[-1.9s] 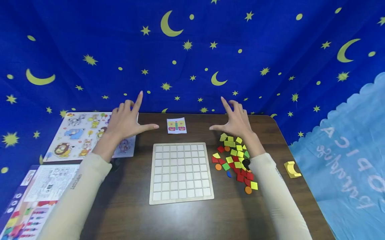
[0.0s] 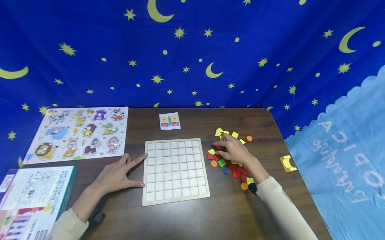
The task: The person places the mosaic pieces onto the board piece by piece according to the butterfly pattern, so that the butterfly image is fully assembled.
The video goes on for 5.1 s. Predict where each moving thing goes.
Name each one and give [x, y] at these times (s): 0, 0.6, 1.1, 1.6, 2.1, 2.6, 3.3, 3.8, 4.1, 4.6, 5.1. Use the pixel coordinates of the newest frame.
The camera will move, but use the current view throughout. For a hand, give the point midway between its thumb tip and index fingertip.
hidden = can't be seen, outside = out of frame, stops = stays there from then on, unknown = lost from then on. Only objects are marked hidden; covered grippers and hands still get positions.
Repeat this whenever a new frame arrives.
yellow rounded mosaic tile: [211, 151] [211, 151] [212, 150] [211, 151] [210, 151] [208, 147] [176, 149] [158, 151] [152, 153] stops
right hand: [213, 150] [210, 151] [211, 151] [211, 150] [211, 152] [210, 149] [178, 149] [160, 151] [154, 152] [152, 152] [160, 150]

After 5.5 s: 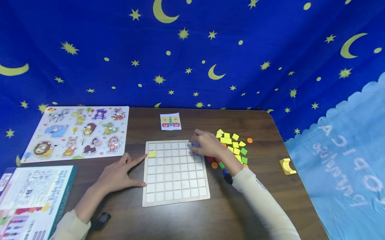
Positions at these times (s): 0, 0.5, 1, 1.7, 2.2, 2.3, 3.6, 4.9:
yellow square mosaic tile: [223, 140] [223, 140] [223, 140] [223, 140] [220, 140] [215, 140] [165, 151] [160, 153]
right hand: [188, 146] [211, 143] [223, 141] [222, 142] [219, 143] [215, 143] [165, 153] [164, 152]

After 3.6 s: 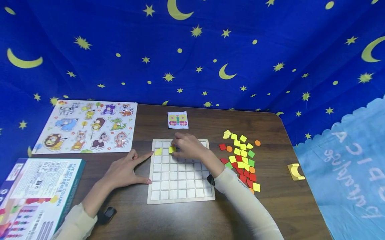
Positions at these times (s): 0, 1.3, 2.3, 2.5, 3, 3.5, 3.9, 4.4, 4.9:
right hand: [171, 152] [171, 150] [225, 138] [225, 138] [224, 136] stops

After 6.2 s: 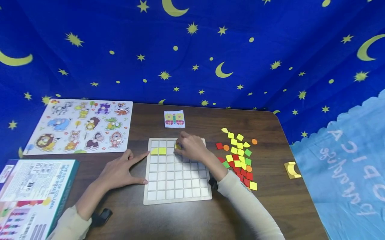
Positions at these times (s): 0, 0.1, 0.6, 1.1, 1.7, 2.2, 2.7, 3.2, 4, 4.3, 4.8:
yellow angled mosaic tile: [177, 145] [173, 147] [169, 150] stops
orange round mosaic tile: [226, 148] [226, 148] [226, 148] [226, 148] [226, 148] [226, 148] [226, 148] [226, 147] [219, 145] [207, 146] [185, 149]
right hand: [174, 148] [170, 150] [169, 151] [168, 153] [186, 146] [212, 146] [224, 147] [224, 148] [219, 147] [206, 147] [185, 150]

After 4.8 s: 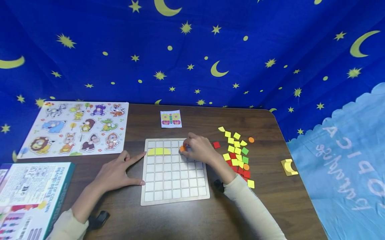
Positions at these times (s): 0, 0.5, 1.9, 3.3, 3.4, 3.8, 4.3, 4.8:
yellow angled mosaic tile: [221, 129] [221, 129] [220, 129] [218, 131] [219, 131] [217, 132] [215, 133] [198, 142]
right hand: [182, 150] [174, 152] [215, 131] [219, 130] [219, 131] [219, 133] [217, 136] [200, 143]

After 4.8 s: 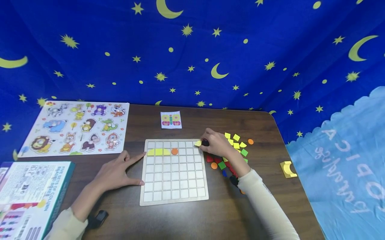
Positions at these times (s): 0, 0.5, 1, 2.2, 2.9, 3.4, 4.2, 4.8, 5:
yellow angled mosaic tile: [198, 143] [185, 150] [182, 151] stops
yellow square mosaic tile: [227, 135] [227, 135] [227, 135] [227, 135] [227, 135] [227, 135] [212, 141] [197, 148] [193, 149]
right hand: [199, 145] [187, 150] [183, 151] [197, 146] [225, 135] [226, 136] [211, 143] [194, 149] [190, 150]

